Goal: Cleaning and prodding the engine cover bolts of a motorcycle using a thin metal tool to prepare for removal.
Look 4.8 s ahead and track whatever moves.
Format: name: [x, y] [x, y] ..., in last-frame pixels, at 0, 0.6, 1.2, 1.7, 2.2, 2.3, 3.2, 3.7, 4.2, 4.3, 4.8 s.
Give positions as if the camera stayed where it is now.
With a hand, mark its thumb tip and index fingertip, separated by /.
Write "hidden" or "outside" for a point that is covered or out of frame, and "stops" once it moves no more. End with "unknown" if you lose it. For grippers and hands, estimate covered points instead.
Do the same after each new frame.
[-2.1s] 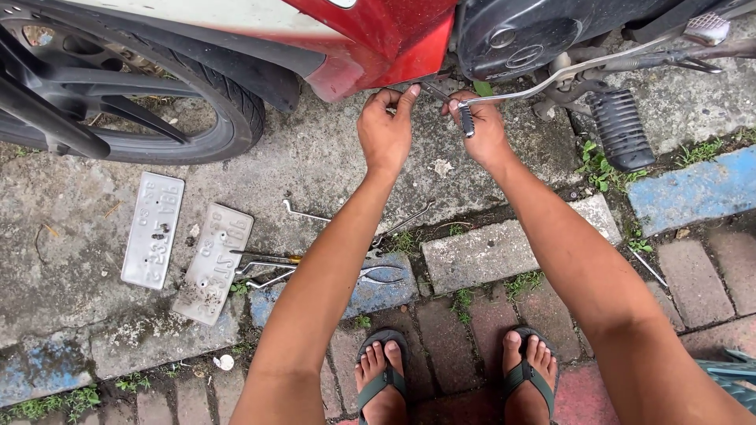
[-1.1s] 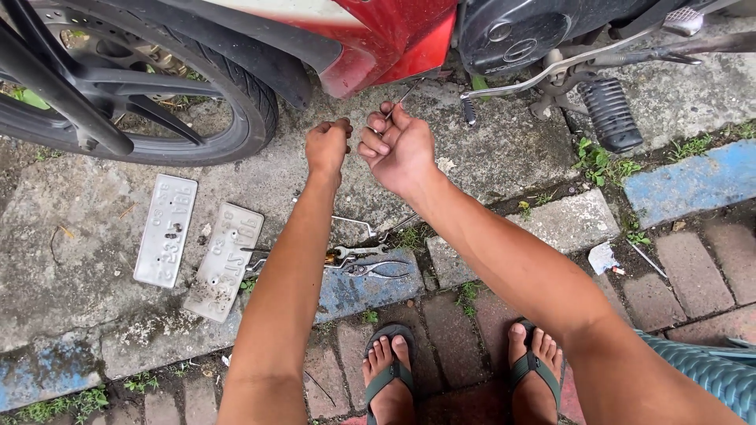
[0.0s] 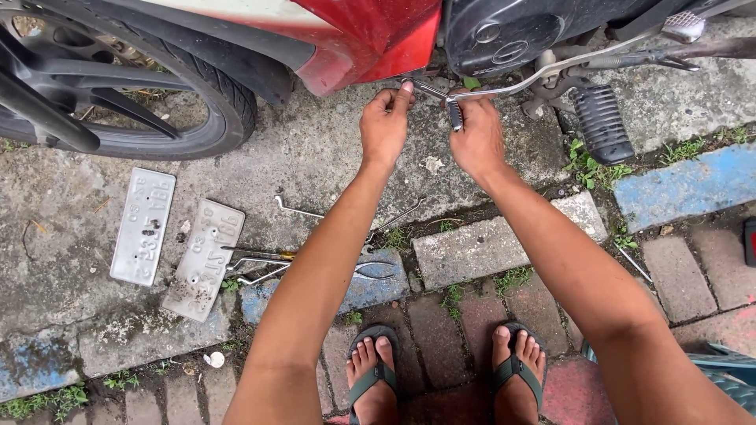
small silver wrench: [439, 94] [438, 92] [440, 95] [433, 100] [431, 99] [433, 102] [381, 98] [424, 126] [432, 105] [438, 101] [435, 94]
left hand: [409, 85]/[414, 100] [406, 82]/[408, 104] [413, 87]/[405, 109] [394, 94]/[393, 111] [394, 96]/[391, 114] [396, 93]/[393, 113] [283, 129]/[292, 140] [385, 135]/[384, 135] [414, 91]/[418, 97] [416, 87]/[420, 94] [409, 86]/[404, 96]
right hand: [461, 120]/[449, 116] [447, 98]/[439, 104] [445, 102]/[440, 108] [440, 109]/[431, 110] [440, 106]/[444, 108] [439, 104]/[444, 105] [384, 99]/[368, 112] [423, 144]/[407, 165] [442, 116]/[441, 137] [444, 109]/[445, 127] [441, 102]/[441, 114]

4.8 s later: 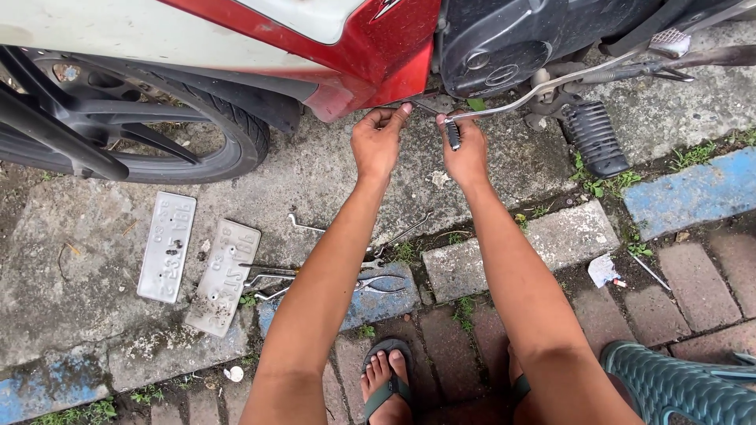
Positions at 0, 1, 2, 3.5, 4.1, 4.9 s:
small silver wrench: [435, 112] [382, 136] [437, 107] [381, 124] [405, 159] [432, 110]
left hand: [408, 107]/[405, 115] [335, 167]/[338, 163] [407, 105]/[409, 115] [324, 132]/[332, 139] [374, 143]/[375, 139] [404, 105]/[409, 113]
right hand: [441, 120]/[442, 131] [383, 144]/[359, 162] [453, 106]/[448, 113] [384, 129]/[357, 142] [412, 174]/[396, 171] [439, 109]/[436, 112]

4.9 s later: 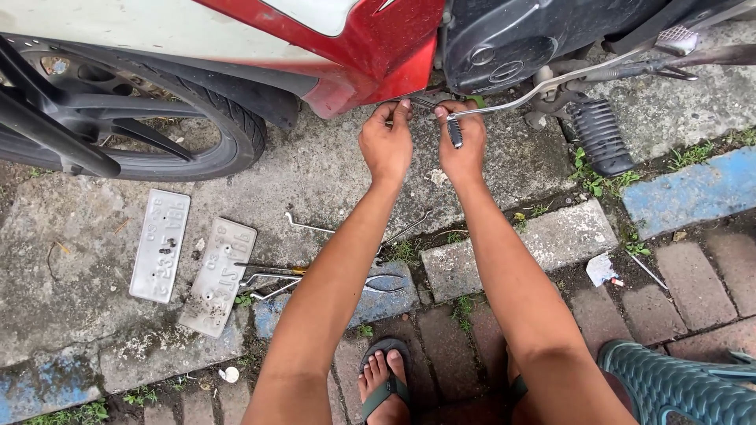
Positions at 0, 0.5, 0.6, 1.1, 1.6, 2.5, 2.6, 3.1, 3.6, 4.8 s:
small silver wrench: [432, 106] [420, 113] [415, 120] [380, 116] [401, 143] [430, 111] [431, 112] [421, 117] [380, 120] [433, 113]
left hand: [404, 101]/[409, 109] [403, 102]/[404, 117] [406, 103]/[406, 120] [302, 130]/[311, 144] [363, 142]/[365, 141] [407, 106]/[411, 115] [406, 106]/[411, 115] [403, 106]/[406, 116] [316, 138]/[324, 141] [408, 106]/[413, 116]
right hand: [440, 105]/[436, 108] [429, 114]/[418, 125] [421, 121]/[408, 130] [386, 115]/[364, 122] [406, 152]/[395, 164] [443, 114]/[438, 122] [442, 113]/[437, 122] [430, 117]/[418, 129] [386, 121]/[368, 128] [447, 115]/[446, 124]

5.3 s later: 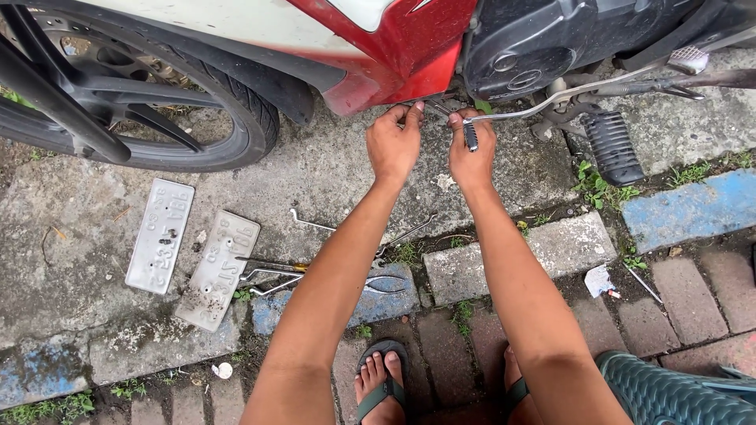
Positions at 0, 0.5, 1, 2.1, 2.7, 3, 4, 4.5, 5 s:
small silver wrench: [444, 112] [428, 117] [399, 119] [442, 112] [438, 119] [404, 122] [444, 119] stops
left hand: [419, 103]/[423, 117] [413, 112]/[414, 122] [340, 141]/[345, 142] [423, 104]/[426, 115] [404, 121]/[405, 127] [362, 128]/[365, 132] [394, 127]/[396, 129] [421, 108]/[420, 123] [420, 107]/[419, 121]
right hand: [454, 113]/[451, 124] [437, 121]/[425, 136] [404, 122]/[387, 128] [451, 116]/[444, 125] [446, 117]/[436, 128] [413, 124]/[395, 135] [455, 122]/[448, 132] [452, 115]/[448, 126] [449, 114]/[444, 127]

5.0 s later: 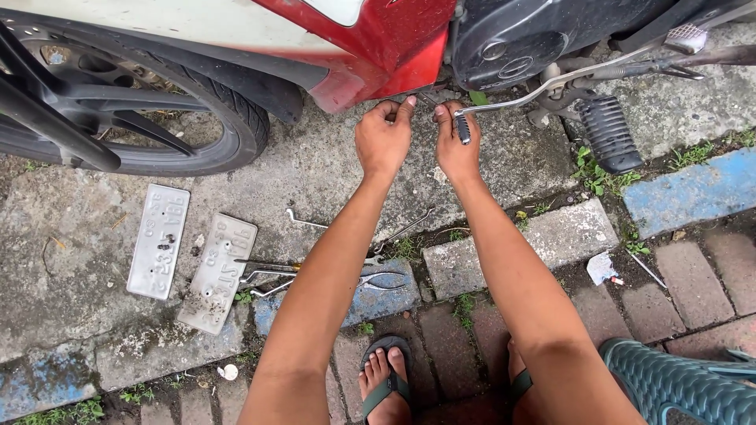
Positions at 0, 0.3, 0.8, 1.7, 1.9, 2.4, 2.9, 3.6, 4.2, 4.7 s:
small silver wrench: [433, 107] [424, 110] [393, 113] [436, 109] [434, 107] [430, 106] [405, 115] [406, 139] [429, 109] [425, 109]
left hand: [411, 99]/[410, 114] [403, 106]/[402, 118] [359, 124]/[361, 129] [405, 106]/[402, 115] [409, 101]/[407, 115] [408, 99]/[406, 114] [372, 123]/[372, 127] [358, 131]/[361, 132] [406, 99]/[400, 121] [406, 97]/[402, 118]
right hand: [442, 105]/[437, 119] [431, 112]/[423, 128] [398, 116]/[378, 128] [444, 110]/[435, 119] [441, 108]/[435, 117] [441, 105]/[434, 119] [410, 117]/[393, 129] [411, 142]/[398, 155] [435, 113]/[424, 125] [432, 110]/[422, 124]

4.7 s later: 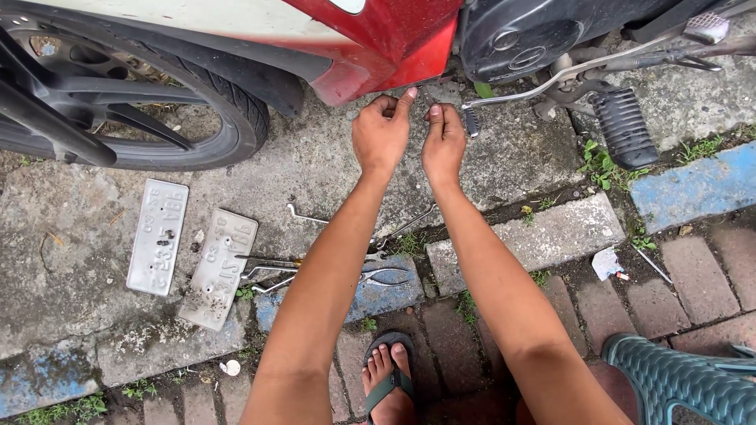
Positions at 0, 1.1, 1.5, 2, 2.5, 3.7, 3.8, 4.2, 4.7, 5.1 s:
small silver wrench: [431, 104] [402, 124] [437, 114] [437, 104] [435, 106] [436, 113] [437, 109] [438, 102] [434, 101] [425, 108]
left hand: [412, 91]/[408, 113] [344, 142]/[349, 140] [400, 124]/[402, 122] [409, 122]/[412, 122] [394, 128]/[397, 130] [390, 124]/[393, 123] [400, 117]/[402, 119] [419, 95]/[419, 112] [416, 91]/[421, 109] [397, 114]/[397, 121]
right hand: [439, 105]/[428, 119] [408, 138]/[393, 147] [448, 122]/[434, 128] [443, 106]/[431, 114] [440, 107]/[427, 117] [443, 118]/[432, 127] [445, 114]/[434, 124] [445, 102]/[435, 114] [441, 105]/[434, 117] [429, 109]/[418, 123]

